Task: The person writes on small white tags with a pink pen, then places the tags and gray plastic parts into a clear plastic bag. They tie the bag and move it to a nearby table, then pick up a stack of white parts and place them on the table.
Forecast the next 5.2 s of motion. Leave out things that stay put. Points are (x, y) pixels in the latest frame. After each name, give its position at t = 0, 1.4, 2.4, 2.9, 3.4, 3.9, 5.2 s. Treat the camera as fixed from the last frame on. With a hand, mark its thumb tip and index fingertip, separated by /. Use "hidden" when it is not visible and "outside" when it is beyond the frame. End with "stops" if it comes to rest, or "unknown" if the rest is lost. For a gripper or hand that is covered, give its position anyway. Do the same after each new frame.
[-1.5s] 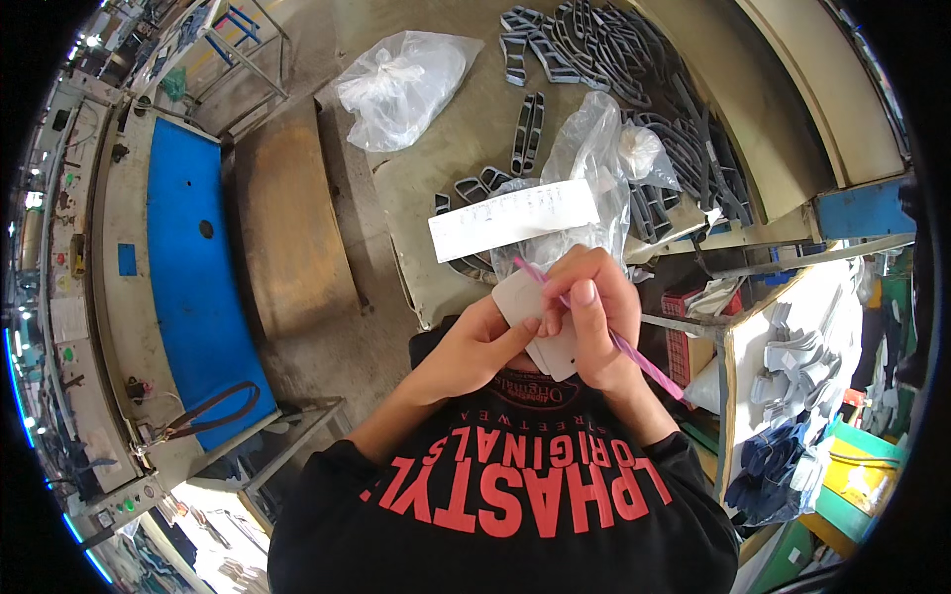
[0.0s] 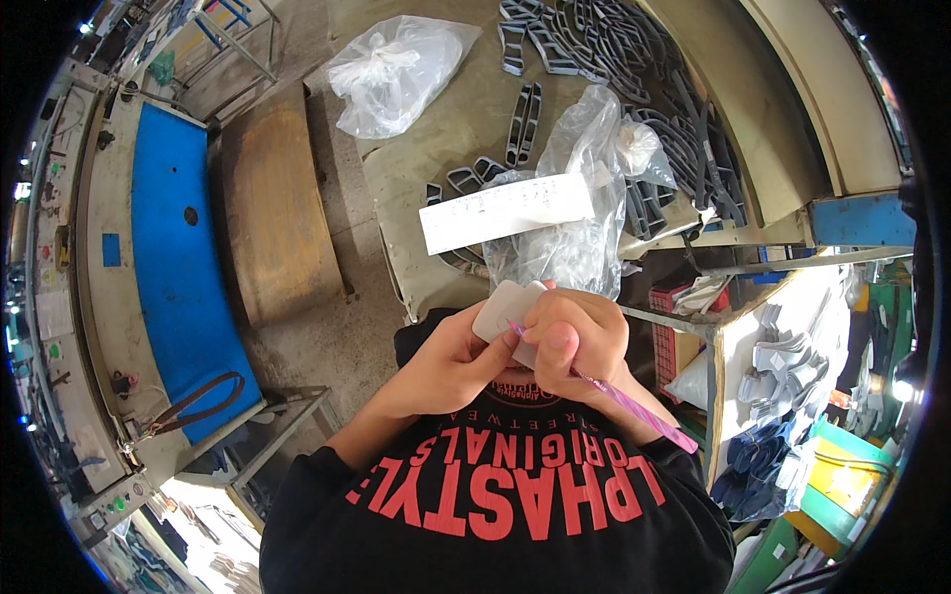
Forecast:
pink pen: (603, 386) (620, 378) (617, 368) (642, 390) (618, 397) (615, 394) (619, 389)
right hand: (539, 328)/(541, 331) (564, 296)/(560, 315) (581, 285)/(558, 311) (596, 321)/(573, 341) (554, 329)/(561, 342) (556, 319)/(558, 337) (564, 329)/(560, 337)

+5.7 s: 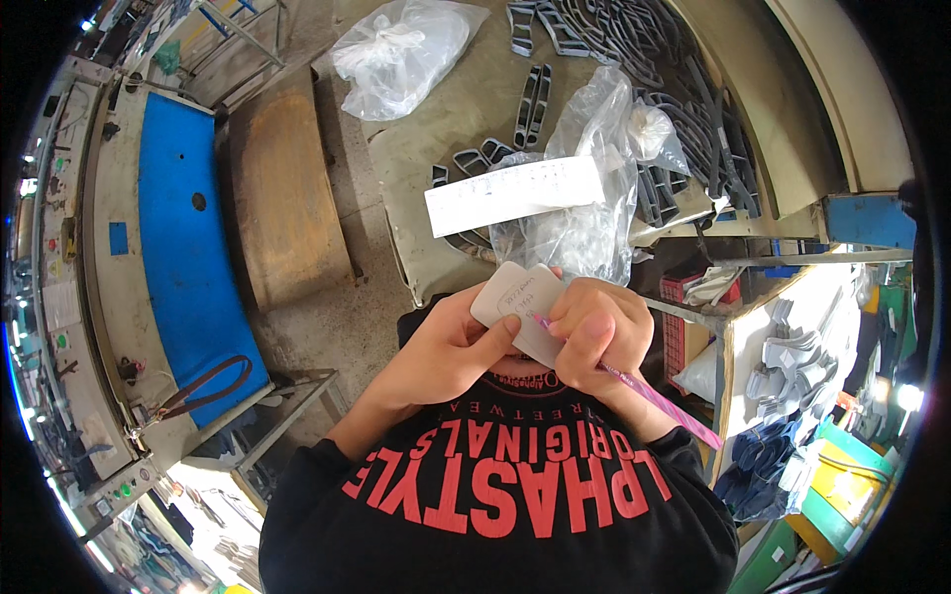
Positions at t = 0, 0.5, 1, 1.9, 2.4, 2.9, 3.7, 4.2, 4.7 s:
pink pen: (629, 380) (637, 382) (639, 377) (641, 379) (631, 385) (638, 383) (635, 362) (630, 367) (620, 373)
right hand: (578, 307)/(568, 329) (596, 308)/(577, 330) (599, 296)/(580, 320) (599, 312)/(579, 331) (585, 310)/(572, 328) (593, 309)/(578, 329) (606, 277)/(576, 306) (579, 301)/(565, 322) (560, 306)/(555, 320)

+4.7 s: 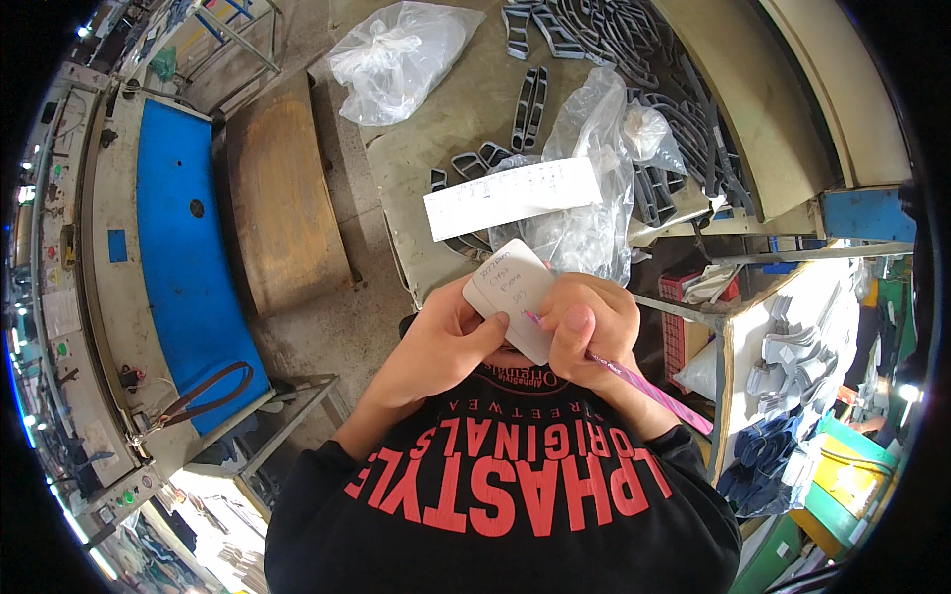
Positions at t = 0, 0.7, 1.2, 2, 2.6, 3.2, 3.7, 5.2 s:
stack of small white tags: (516, 298) (516, 301) (525, 303) (519, 288) (522, 289) (525, 292) (532, 296) (542, 308)
left hand: (508, 315)/(530, 278) (511, 317)/(532, 280) (520, 317)/(541, 283) (511, 299)/(529, 280) (511, 297)/(531, 277) (514, 303)/(532, 284) (516, 305)/(534, 275) (527, 321)/(544, 267)
right hand: (561, 306)/(556, 321) (576, 304)/(566, 322) (597, 299)/(573, 315) (573, 302)/(563, 322) (580, 298)/(567, 319) (581, 298)/(572, 327) (616, 302)/(580, 327) (676, 310)/(642, 289)

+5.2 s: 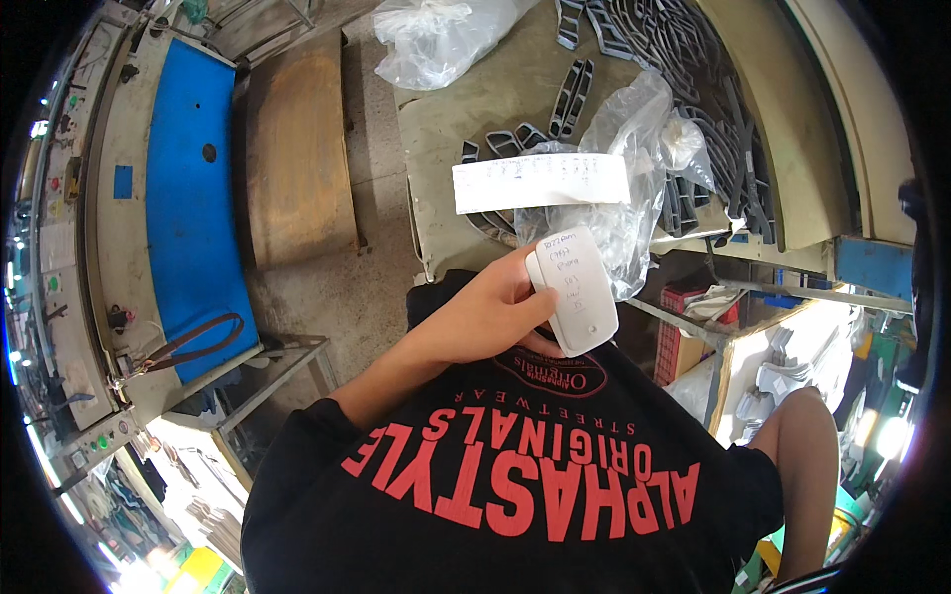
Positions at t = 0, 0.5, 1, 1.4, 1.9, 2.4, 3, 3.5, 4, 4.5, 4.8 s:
pink pen: hidden (725, 370) (663, 365) (656, 357) (655, 359) (654, 366) (649, 357) (649, 367) (635, 357) (643, 357) (653, 354)
stack of small white tags: (574, 290) (569, 272) (561, 265) (556, 263) (553, 265) (553, 267) (550, 266) stops
left hand: (558, 299)/(579, 249) (550, 278)/(568, 232) (548, 274)/(565, 240) (543, 271)/(561, 240) (542, 271)/(559, 240) (540, 275)/(558, 241) (539, 274)/(556, 241) (538, 267)/(552, 242) stops
right hand: (717, 308)/(683, 284) (733, 327)/(686, 321) (628, 276)/(605, 297) (613, 267)/(595, 291) (618, 270)/(600, 291) (619, 282)/(597, 300) (611, 275)/(592, 298) (599, 287)/(597, 308) (579, 283)/(585, 300) (591, 278)/(592, 301) (623, 278)/(598, 299)

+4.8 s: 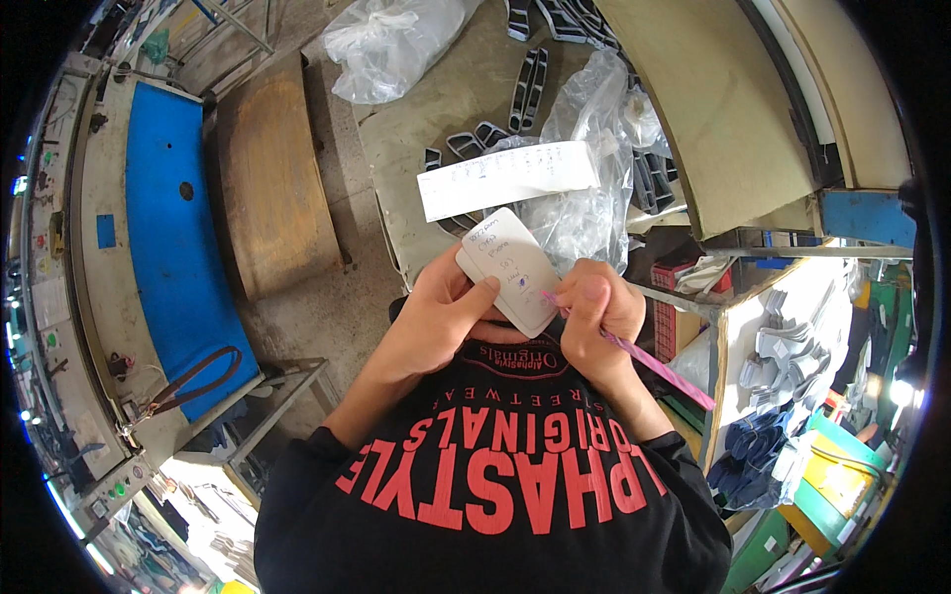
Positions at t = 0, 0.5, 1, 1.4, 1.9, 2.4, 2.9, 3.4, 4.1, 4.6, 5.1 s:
pink pen: (630, 349) (621, 363) (607, 364) (614, 371) (613, 373) (624, 373) (624, 371) (649, 339) (627, 323) (628, 311) (652, 324)
stack of small white tags: (510, 269) (503, 252) (502, 254) (505, 257) (503, 260) (503, 260) (502, 259) (495, 255) (484, 227) (502, 214) (523, 252)
left hand: (497, 275)/(510, 245) (483, 249)/(504, 237) (482, 252)/(505, 239) (486, 255)/(508, 242) (483, 260)/(505, 246) (479, 257)/(502, 246) (478, 254)/(501, 243) (469, 253)/(489, 234) (427, 216)/(443, 204) (460, 223)/(470, 206) (508, 250)/(506, 233)
right hand: (587, 276)/(567, 298) (563, 289)/(564, 308) (544, 295)/(554, 308) (553, 299)/(558, 312) (566, 309)/(561, 315) (573, 302)/(568, 313) (581, 299)/(570, 310) (618, 278)/(575, 299) (547, 277)/(558, 280) (547, 253)/(561, 271) (641, 242)/(608, 241)

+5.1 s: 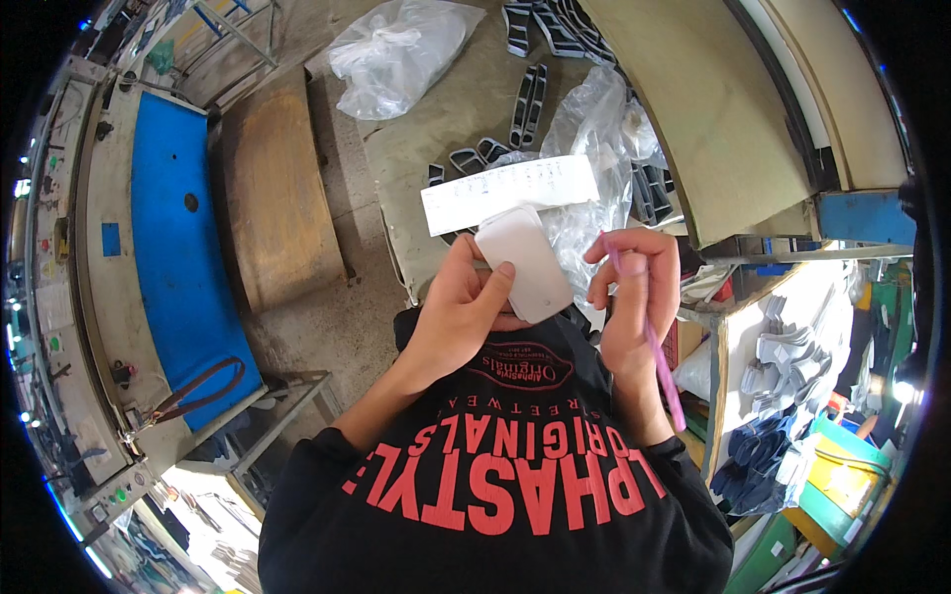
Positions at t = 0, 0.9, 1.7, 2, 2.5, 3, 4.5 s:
pink pen: (649, 331) (595, 328) (604, 331) (609, 334) (611, 324) (607, 321) (602, 342)
left hand: (510, 263)/(508, 247) (521, 272)/(535, 249) (521, 276)/(534, 248) (521, 274)/(534, 246) (519, 272)/(532, 244) (510, 272)/(524, 245) (511, 279)/(524, 249)
right hand: (637, 252)/(605, 253) (537, 240)/(539, 258) (563, 237)/(548, 260) (570, 235)/(551, 259) (573, 226)/(554, 249) (573, 221)/(551, 249) (548, 260)/(542, 275)

